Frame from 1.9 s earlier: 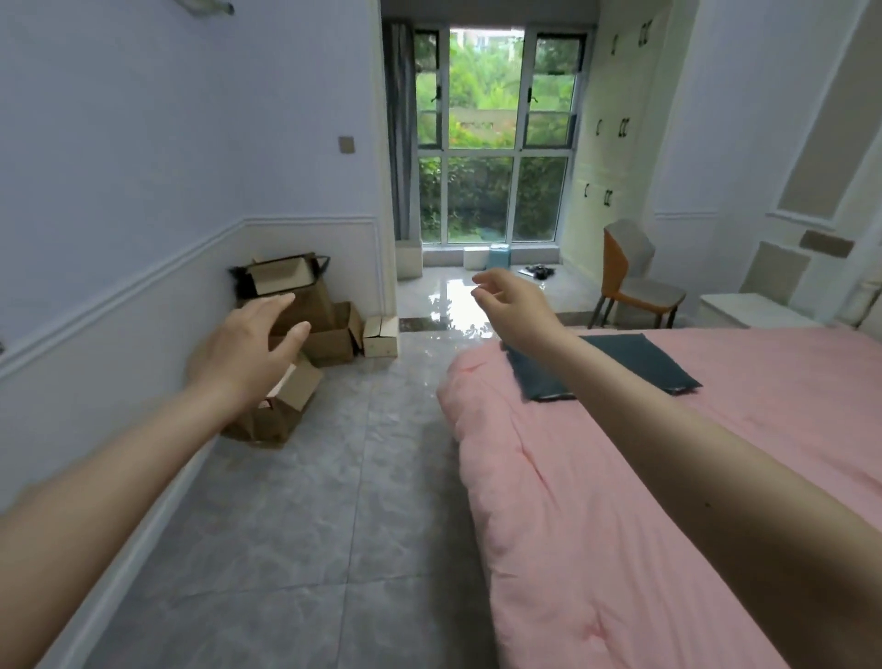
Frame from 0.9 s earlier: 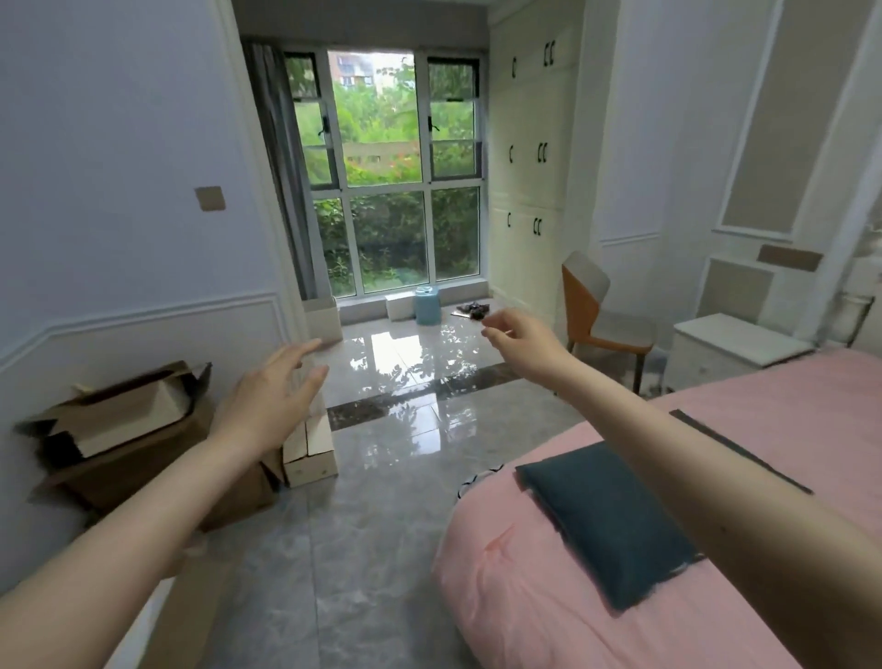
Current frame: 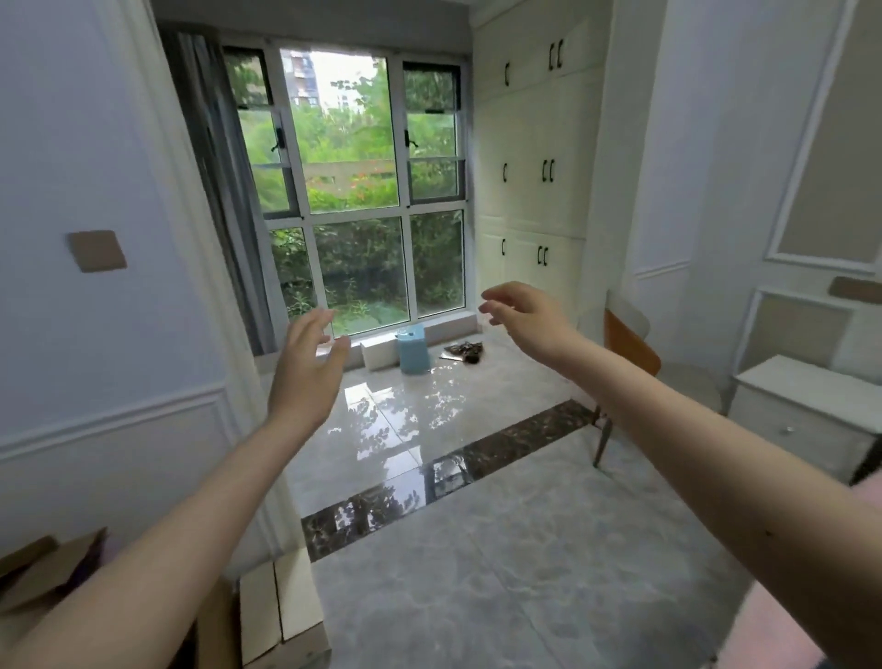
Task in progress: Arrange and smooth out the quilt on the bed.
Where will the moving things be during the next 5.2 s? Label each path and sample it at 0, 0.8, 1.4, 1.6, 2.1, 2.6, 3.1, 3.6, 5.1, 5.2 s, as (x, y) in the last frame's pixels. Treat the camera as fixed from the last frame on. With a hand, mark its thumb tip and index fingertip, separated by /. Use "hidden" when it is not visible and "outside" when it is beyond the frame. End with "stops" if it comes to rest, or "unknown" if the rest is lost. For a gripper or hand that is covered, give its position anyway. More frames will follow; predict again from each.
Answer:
pink quilt: (779, 628) (779, 628) (779, 628) (779, 628) (779, 628) (779, 628) (779, 628) outside outside outside
left hand: (343, 333)/(339, 306) (511, 245)/(511, 238) (753, 248)/(761, 240) (797, 261)/(802, 258) outside outside outside outside outside outside
right hand: (488, 300)/(480, 295) (608, 238)/(603, 237) (846, 246)/(841, 246) outside outside outside outside outside outside outside

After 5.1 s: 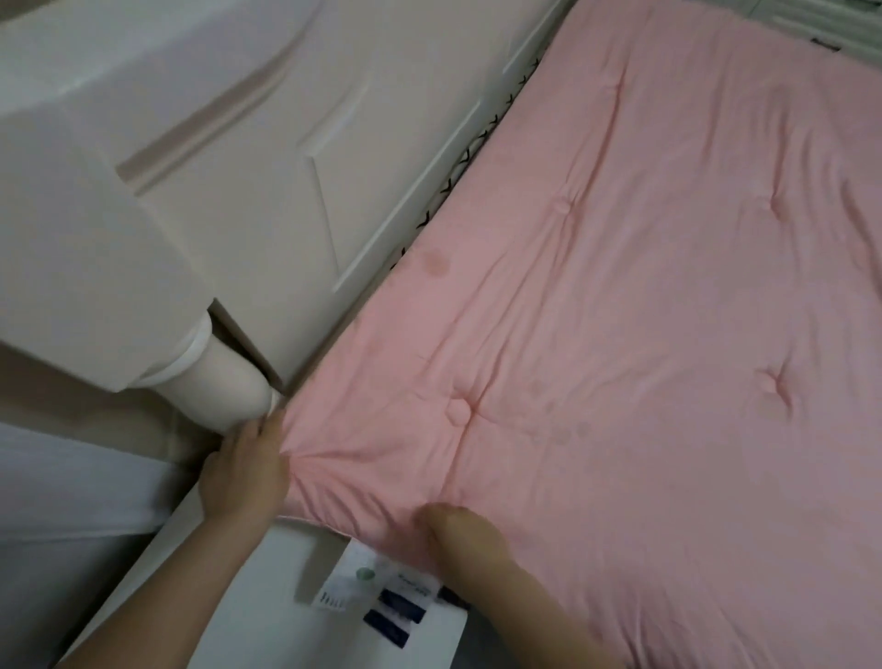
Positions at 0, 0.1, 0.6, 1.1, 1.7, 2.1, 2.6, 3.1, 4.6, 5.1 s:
pink quilt: (634, 331) (641, 326) (685, 299) (685, 299) (585, 172) (559, 180) (578, 135) (551, 177) (487, 216) (539, 219)
left hand: (283, 455)/(278, 412) (288, 452)/(293, 415) (412, 372)/(391, 329) (444, 280)/(420, 245) (482, 232)/(450, 219) (472, 223)/(438, 211) (468, 150)/(464, 145) (452, 238)/(436, 215) (345, 314)/(342, 299) (419, 321)/(409, 293)
right hand: (439, 528)/(427, 520) (447, 515)/(432, 483) (542, 412)/(539, 375) (545, 254)/(549, 232) (522, 192)/(526, 198) (497, 183)/(510, 194) (531, 119)/(532, 129) (451, 196)/(453, 175) (458, 245)/(465, 270) (442, 313)/(450, 290)

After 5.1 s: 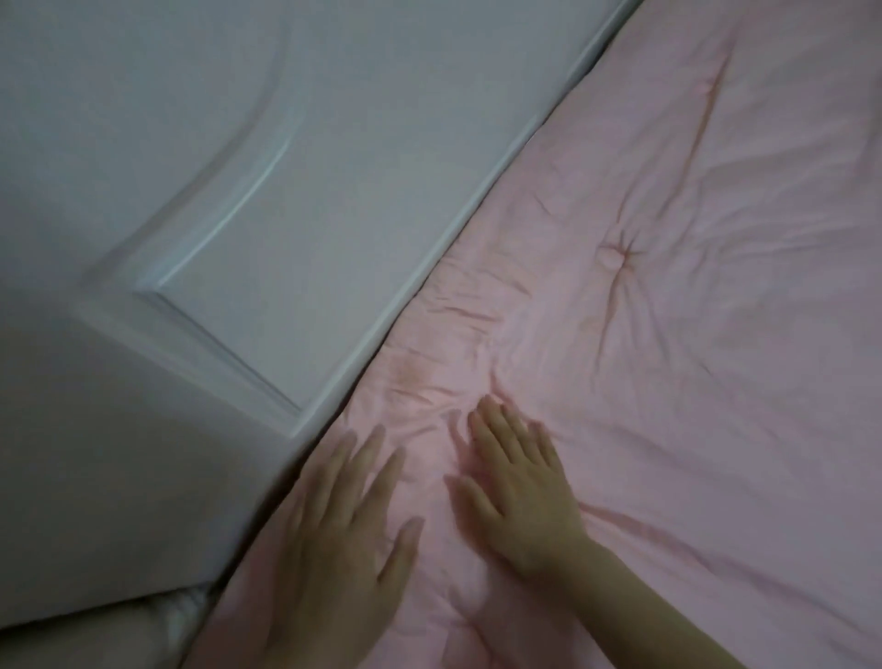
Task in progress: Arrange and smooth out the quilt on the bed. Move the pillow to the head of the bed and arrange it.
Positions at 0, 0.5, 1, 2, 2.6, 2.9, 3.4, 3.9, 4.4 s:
pink quilt: (648, 345) (752, 371) outside outside outside outside outside hidden hidden
left hand: (417, 516)/(406, 452) (400, 536)/(350, 488) outside outside outside outside outside outside unknown
right hand: (465, 471)/(482, 418) (526, 594)/(544, 516) outside outside outside outside outside unknown

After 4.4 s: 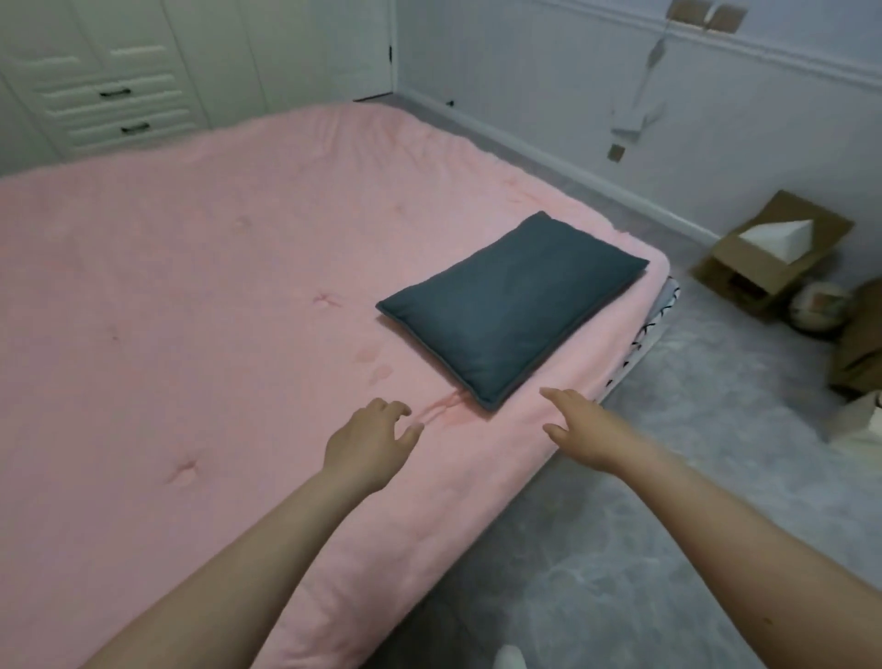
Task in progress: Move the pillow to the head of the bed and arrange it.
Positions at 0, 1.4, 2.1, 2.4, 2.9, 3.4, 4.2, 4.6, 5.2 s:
pink quilt: (276, 317) (276, 317) (568, 210) (588, 212) (604, 212) (581, 217) (564, 194) (480, 186) (480, 186)
dark teal pillow: (513, 301) (513, 301) (513, 301) (513, 301) (513, 301) (513, 301) (513, 301) (513, 301) (508, 334)
left hand: (419, 417)/(410, 406) (650, 255)/(641, 247) (646, 285)/(631, 259) (643, 283)/(653, 276) (704, 307)/(701, 304) (673, 332)/(646, 313) (676, 322)/(671, 319) (567, 265)/(536, 256) (492, 299)/(492, 300)
right hand: (544, 424)/(540, 387) (696, 254)/(695, 260) (655, 256)/(651, 268) (688, 251)/(683, 255) (708, 295)/(709, 300) (684, 284)/(671, 295) (680, 288)/(689, 294) (608, 242)/(607, 231) (538, 294)/(532, 286)

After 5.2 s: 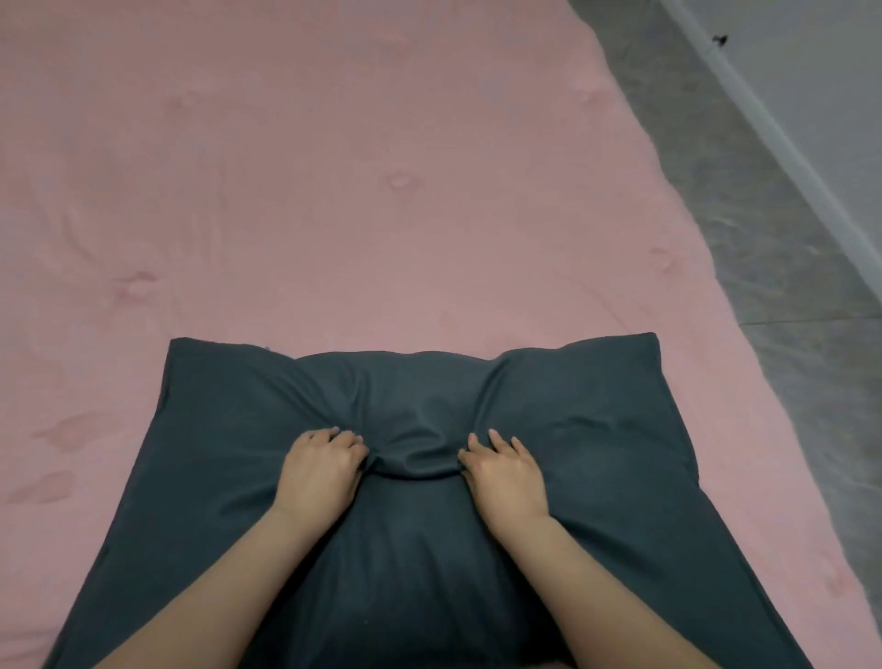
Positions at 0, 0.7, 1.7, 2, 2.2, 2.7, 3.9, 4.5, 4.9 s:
dark teal pillow: (413, 503) (256, 388) outside outside outside stops
left hand: (351, 472)/(350, 472) outside outside unknown
right hand: (471, 511)/(468, 489) (199, 168)/(208, 195) outside unknown

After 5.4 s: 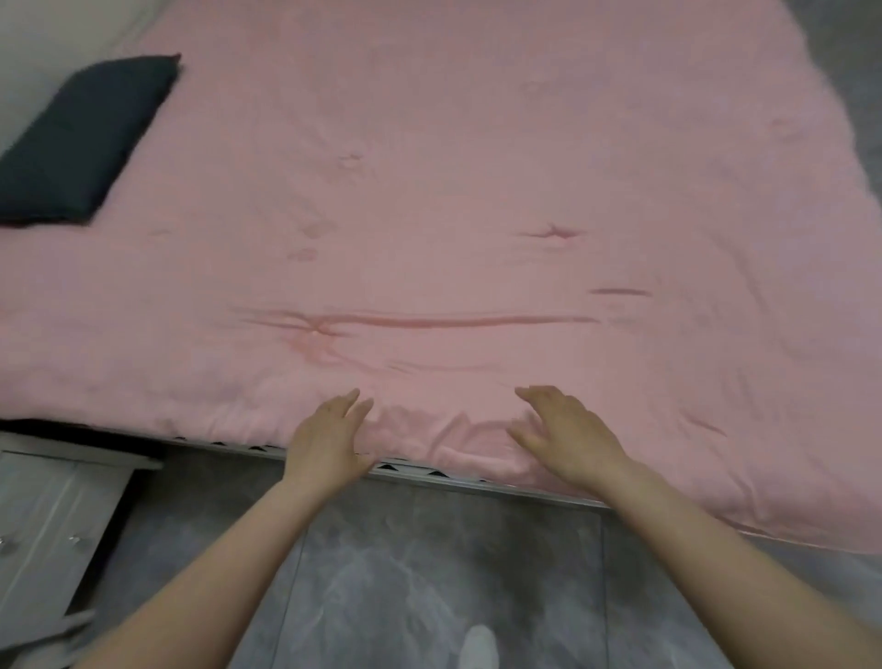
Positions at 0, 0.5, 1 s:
pink quilt: (455, 221) (384, 318) (428, 319)
left hand: (380, 456)/(370, 395) (331, 482)/(362, 463) (413, 461)/(395, 416)
right hand: (506, 425)/(515, 383) (448, 472)/(445, 470) (472, 477)/(480, 422)

